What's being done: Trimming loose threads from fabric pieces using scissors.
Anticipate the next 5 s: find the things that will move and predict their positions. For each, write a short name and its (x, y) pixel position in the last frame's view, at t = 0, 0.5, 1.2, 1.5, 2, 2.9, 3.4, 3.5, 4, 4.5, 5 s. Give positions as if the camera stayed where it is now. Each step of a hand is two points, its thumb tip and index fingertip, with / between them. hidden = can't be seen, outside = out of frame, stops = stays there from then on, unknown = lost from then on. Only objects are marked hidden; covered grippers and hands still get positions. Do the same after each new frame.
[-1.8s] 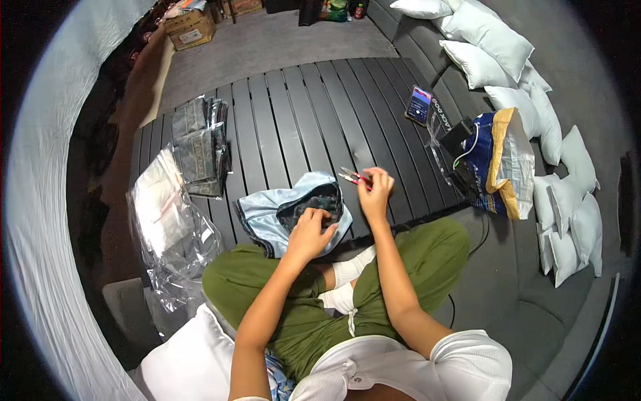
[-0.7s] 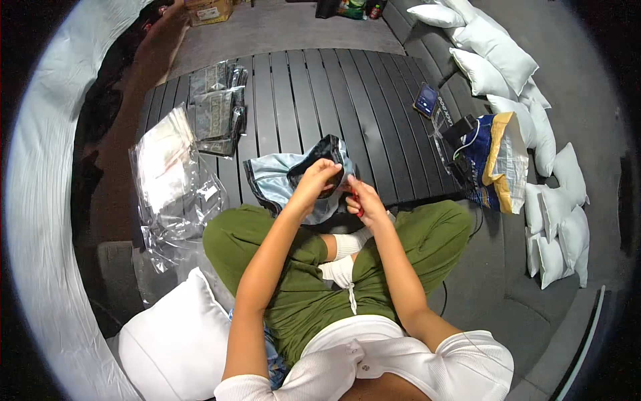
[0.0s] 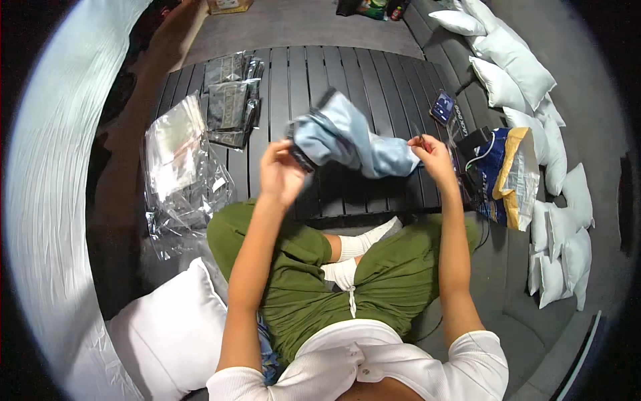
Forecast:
light blue garment with black trim: (351, 140) (361, 155) (370, 156) (369, 153) (367, 152) (359, 161) (373, 158) (370, 157) (355, 163) (360, 159) (360, 160)
red-handled thread snips: (424, 143) (378, 158) (366, 183) (374, 174) (379, 184) (408, 175) (338, 153) (321, 149) (380, 207) (365, 208) (368, 207)
left hand: (285, 139)/(296, 139) (338, 171)/(345, 159) (335, 162)/(341, 166) (333, 160)/(337, 160) (345, 169)/(348, 161) (336, 184)/(340, 177) (352, 193)/(354, 194) (351, 191)/(355, 191) (343, 185)/(347, 176) (346, 191)/(343, 170) (352, 197)/(346, 169)
right hand: (413, 144)/(411, 143) (363, 169)/(361, 158) (353, 189)/(354, 180) (356, 187)/(356, 178) (359, 181)/(368, 171) (396, 167)/(395, 168) (318, 141)/(315, 128) (312, 146)/(308, 131) (380, 187)/(372, 181) (354, 214)/(362, 210) (358, 206)/(365, 210)

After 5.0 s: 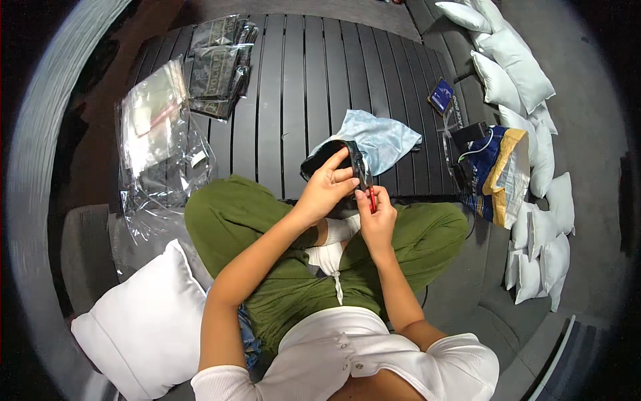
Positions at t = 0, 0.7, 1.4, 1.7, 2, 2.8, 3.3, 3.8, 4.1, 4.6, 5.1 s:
left hand: (356, 181)/(351, 149) (349, 167)/(357, 169) (346, 166)/(355, 171) (347, 167)/(353, 172) (348, 169)/(354, 173) (346, 163)/(354, 170) (347, 165)/(350, 173) (351, 171)/(355, 166) stops

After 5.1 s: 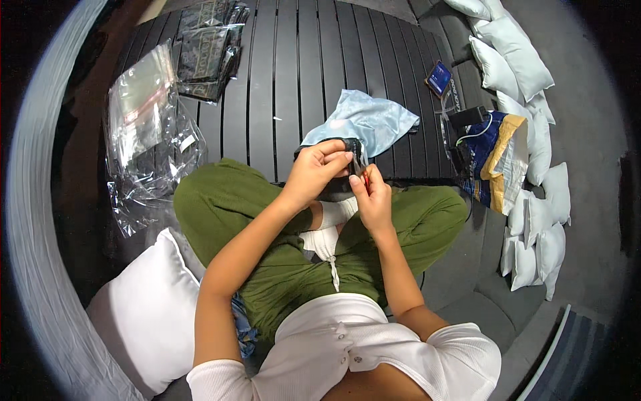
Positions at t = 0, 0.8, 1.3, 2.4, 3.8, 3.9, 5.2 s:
red-handled thread snips: (362, 172) (360, 196) (364, 167) (366, 168) (365, 169) (365, 169) (369, 172)
left hand: (348, 155)/(352, 149) (348, 155)/(352, 149) (352, 159)/(355, 151) (355, 162)/(357, 153) (353, 163)/(356, 150) (353, 163)/(356, 150) (356, 173)/(358, 160)

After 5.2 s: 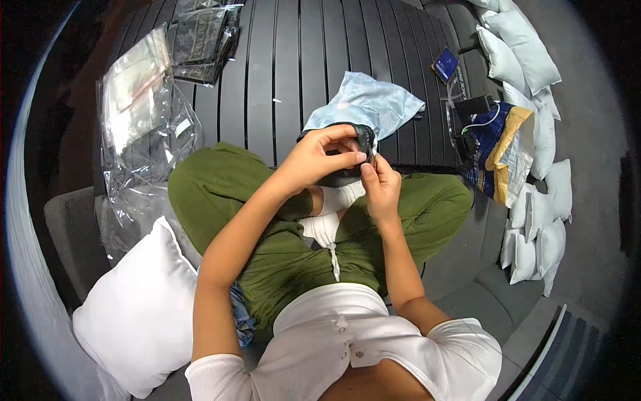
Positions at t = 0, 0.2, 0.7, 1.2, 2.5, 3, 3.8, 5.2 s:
red-handled thread snips: (373, 157) (373, 158) (372, 157) (371, 158) (373, 162) (373, 162) (394, 161) (392, 176)
left hand: (360, 158)/(362, 144) (361, 159)/(361, 145) (361, 156)/(363, 144) (359, 153)/(361, 141) (360, 157)/(364, 139) (360, 157)/(362, 139) (360, 160)/(364, 141) (360, 163)/(352, 165)
right hand: (362, 162)/(366, 174) (363, 162)/(366, 173) (361, 163)/(362, 170) (360, 164)/(363, 173) (364, 163)/(366, 176) (365, 163)/(363, 173) (375, 154)/(375, 154) (375, 169)/(379, 166)

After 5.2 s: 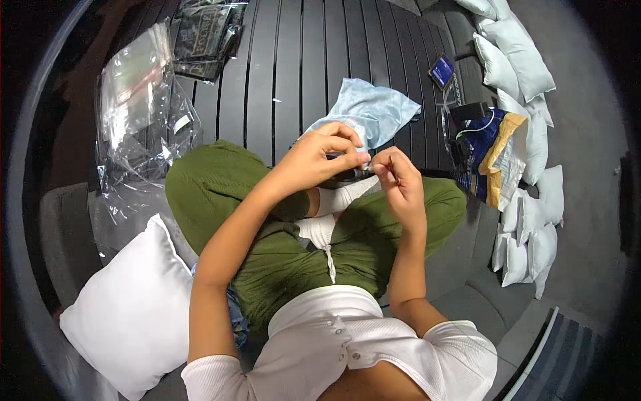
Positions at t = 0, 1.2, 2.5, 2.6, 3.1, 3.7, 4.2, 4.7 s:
light blue garment with black trim: (367, 118) (360, 139) (374, 136) (374, 135) (374, 125) (385, 134) stops
red-handled thread snips: (391, 177) (370, 194) (401, 159) (400, 154) (385, 151) (367, 204) (373, 206) (367, 202)
left hand: (360, 163)/(352, 165) (336, 157)/(333, 151) (361, 154)/(351, 171) (359, 152)/(351, 173) (357, 166)/(350, 174) (348, 178)/(348, 176) (346, 183)/(346, 180) (351, 197)/(346, 177)
right hand: (375, 170)/(379, 167) (353, 202)/(365, 200) (382, 159)/(391, 165) (378, 156)/(388, 163) (381, 137)/(375, 151) (361, 214)/(365, 199) (365, 213)/(372, 203) (360, 209)/(365, 204)

